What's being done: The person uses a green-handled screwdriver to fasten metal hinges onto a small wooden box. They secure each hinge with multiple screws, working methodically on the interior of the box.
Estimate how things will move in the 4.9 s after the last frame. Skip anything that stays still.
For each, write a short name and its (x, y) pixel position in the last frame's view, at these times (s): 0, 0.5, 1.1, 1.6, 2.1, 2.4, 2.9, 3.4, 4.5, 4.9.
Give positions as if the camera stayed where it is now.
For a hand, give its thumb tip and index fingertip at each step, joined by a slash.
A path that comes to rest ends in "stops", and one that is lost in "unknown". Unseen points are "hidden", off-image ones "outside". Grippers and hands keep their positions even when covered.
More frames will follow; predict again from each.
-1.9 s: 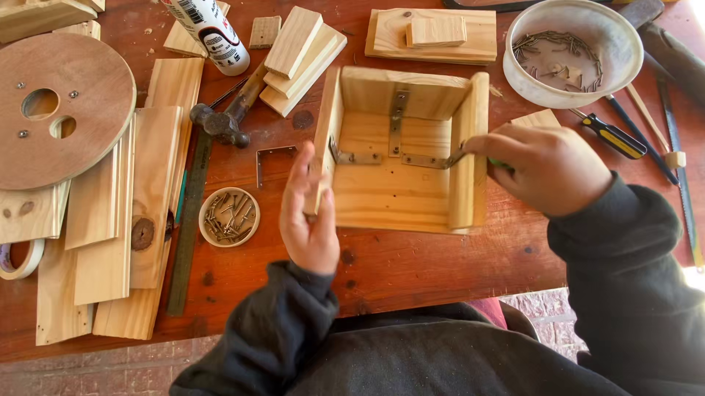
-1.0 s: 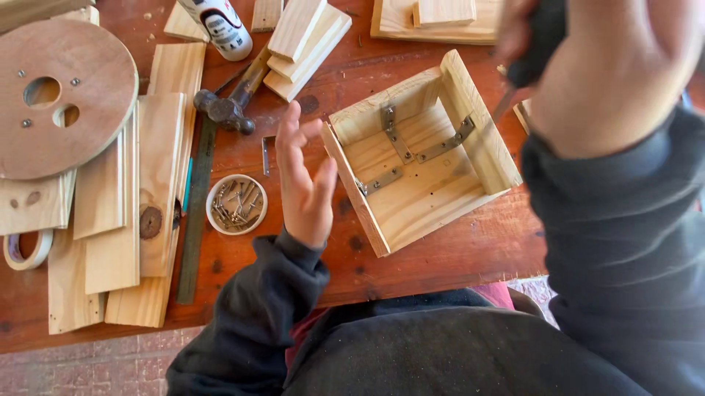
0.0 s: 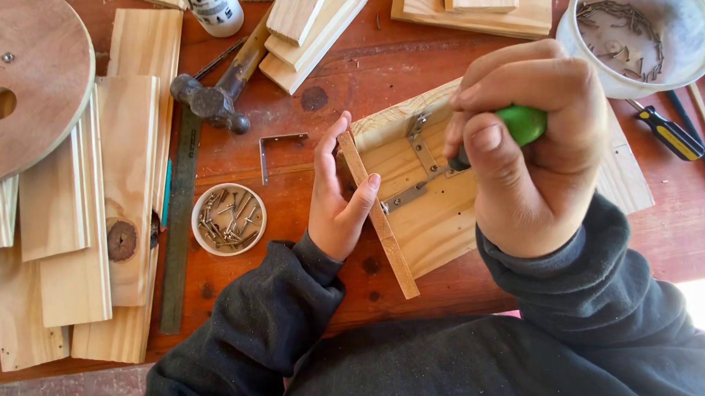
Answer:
green and black screwdriver: (485, 143) (448, 219) (480, 149) (471, 139) (488, 167) (478, 139) (536, 118) (513, 144) (487, 142) (505, 151)
right hand: (492, 121)/(478, 102) (420, 235)/(402, 227) (470, 131)/(444, 143) (499, 67)/(459, 77) (519, 146)/(447, 137) (499, 80)/(469, 66) (593, 66)/(521, 50) (531, 86)/(477, 139) (490, 95)/(475, 86) (560, 89)/(464, 125)

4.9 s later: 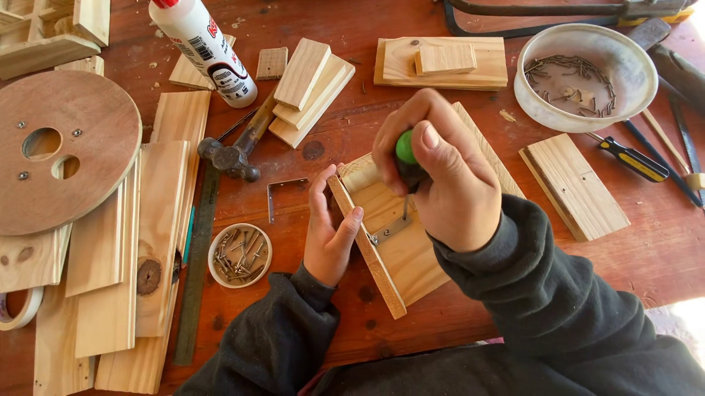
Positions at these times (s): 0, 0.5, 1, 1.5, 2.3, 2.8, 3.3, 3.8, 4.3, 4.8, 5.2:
green and black screwdriver: (410, 171) (412, 174) (414, 163) (407, 162) (409, 168) (403, 163) (428, 156) (415, 159) (420, 161) (400, 210) (424, 163)
small metal screw: (404, 218) (407, 221) (402, 219) (401, 223) (402, 227) (406, 226) (402, 224) (403, 225) (409, 242) (406, 239) (404, 237)
right hand: (420, 128)/(390, 157) (435, 134)/(392, 149) (407, 129)/(389, 130) (410, 119)/(384, 122) (427, 93)/(386, 148) (403, 118)/(372, 117) (435, 100)/(413, 146) (432, 91)/(395, 129) (429, 92)/(396, 118) (396, 168)/(365, 220) (433, 103)/(403, 124)

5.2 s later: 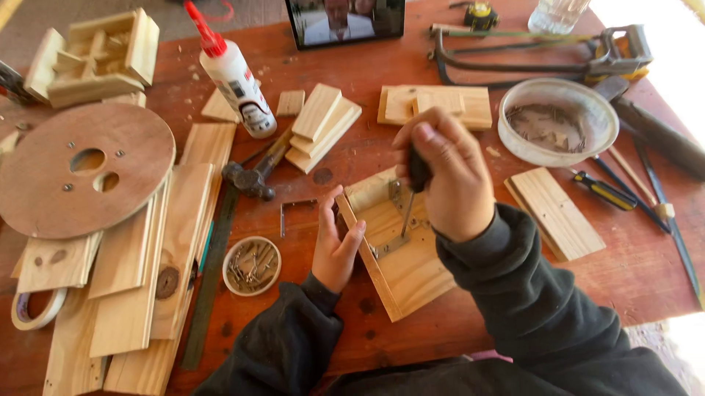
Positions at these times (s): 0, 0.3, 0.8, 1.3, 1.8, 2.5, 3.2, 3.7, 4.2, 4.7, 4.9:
green and black screwdriver: (418, 176) (424, 184) (408, 183) (401, 175) (404, 172) (401, 172) (405, 170) (410, 168) (411, 172) (414, 172) (423, 177)
small metal screw: (402, 235) (414, 223) (408, 219) (405, 219) (403, 218) (404, 218) (405, 218) (406, 218) (407, 217) (406, 216) (405, 212)
right hand: (424, 129)/(401, 146) (426, 164)/(407, 160) (409, 142)/(383, 171) (408, 135)/(374, 149) (400, 155)/(392, 145) (407, 135)/(381, 139) (419, 123)/(385, 145) (430, 117)/(392, 151) (427, 126)/(385, 153) (434, 134)/(398, 152) (444, 163)/(411, 153)

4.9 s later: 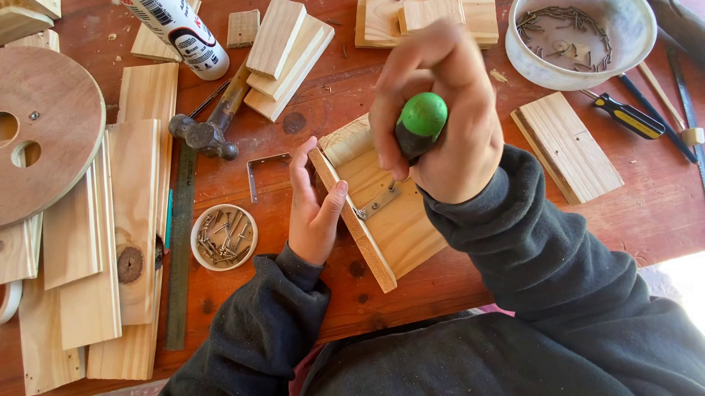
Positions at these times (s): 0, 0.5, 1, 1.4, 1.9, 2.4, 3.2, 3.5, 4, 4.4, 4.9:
green and black screwdriver: (416, 132) (406, 125) (386, 119) (404, 129) (655, 110) outside outside outside (569, 135) (493, 152) (427, 171)
wooden side panel with metal bracket: (352, 219) (354, 220) (354, 219) (354, 219) (365, 229) stops
small metal screw: (391, 188) (388, 191) (387, 191) (394, 198) hidden hidden hidden hidden (247, 232) hidden hidden
left hand: (338, 183)/(311, 143) (339, 184)/(311, 143) (340, 184)/(311, 143) (340, 185)/(308, 142) (397, 192)/(388, 181) (386, 182)/(394, 182) (396, 191)/(395, 179) (401, 183)/(387, 183) (251, 233)/(250, 231) (231, 232)/(214, 206) (331, 216)/(356, 210)
right hand: (453, 111)/(398, 92) (445, 79)/(393, 81) (401, 83)/(382, 58) (404, 118)/(408, 78) outside unknown

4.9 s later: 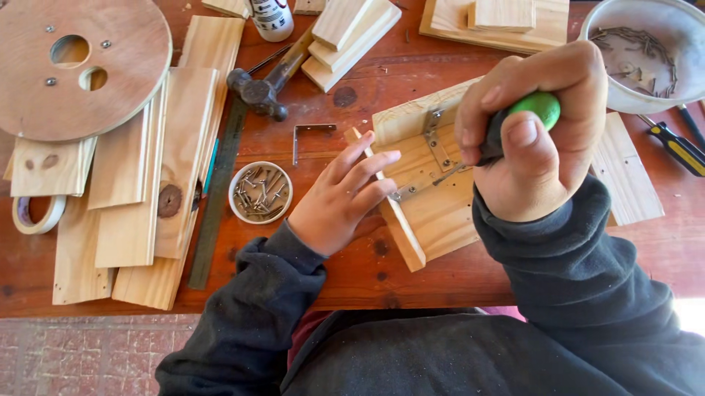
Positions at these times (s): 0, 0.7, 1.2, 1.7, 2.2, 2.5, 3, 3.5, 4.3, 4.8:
green and black screwdriver: (498, 137) (481, 134) (498, 123) (467, 118) (457, 115) (466, 131) (541, 118) (502, 109) (486, 120) (546, 126)
wooden side panel with metal bracket: (389, 204) (397, 199) (396, 197) (397, 196) (397, 198) (400, 198) (403, 214) stops
small metal screw: (412, 189) (413, 188) (411, 188) (412, 186) (414, 187) (401, 185) hidden hidden (312, 164) hidden
left hand: (364, 188)/(391, 186) (399, 235)/(399, 164) (399, 230)/(399, 162) (395, 221)/(399, 162) (394, 221)/(398, 163) (382, 219)/(398, 162) (414, 180)/(409, 173) (412, 169)/(404, 182) (318, 175)/(310, 176) (354, 213)/(368, 167)
right hand: (523, 112)/(504, 96) (511, 103)/(492, 96) (544, 68)/(476, 131) (535, 36)/(467, 77) (510, 54)/(453, 62) (492, 107)/(480, 82) (615, 72)/(560, 64) (524, 44)/(507, 65) (504, 52)/(490, 67) (590, 66)/(556, 61)

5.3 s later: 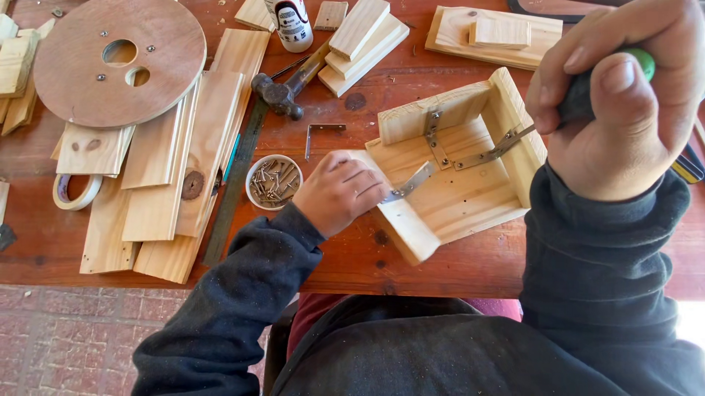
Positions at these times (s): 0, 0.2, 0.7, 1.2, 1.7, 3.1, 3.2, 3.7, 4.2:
green and black screwdriver: (578, 101) (610, 105) (612, 112) (572, 120) (525, 94) (493, 85) (496, 92) (495, 96) (522, 108)
wooden side panel with metal bracket: (394, 209) (430, 199) (444, 198) (447, 192) (441, 189) stops
left hand: (374, 186)/(385, 189) (403, 184)/(405, 188) (441, 223)/(426, 200) (435, 217)/(417, 177) (439, 230)/(428, 175) stops
right hand: (616, 54)/(587, 60) (652, 59)/(607, 64) (663, 63)/(602, 72) (637, 66)/(581, 84) (572, 42)/(540, 68) (535, 53)/(524, 55) (539, 55)/(525, 61) (536, 60)/(525, 60) (572, 59)/(534, 112)

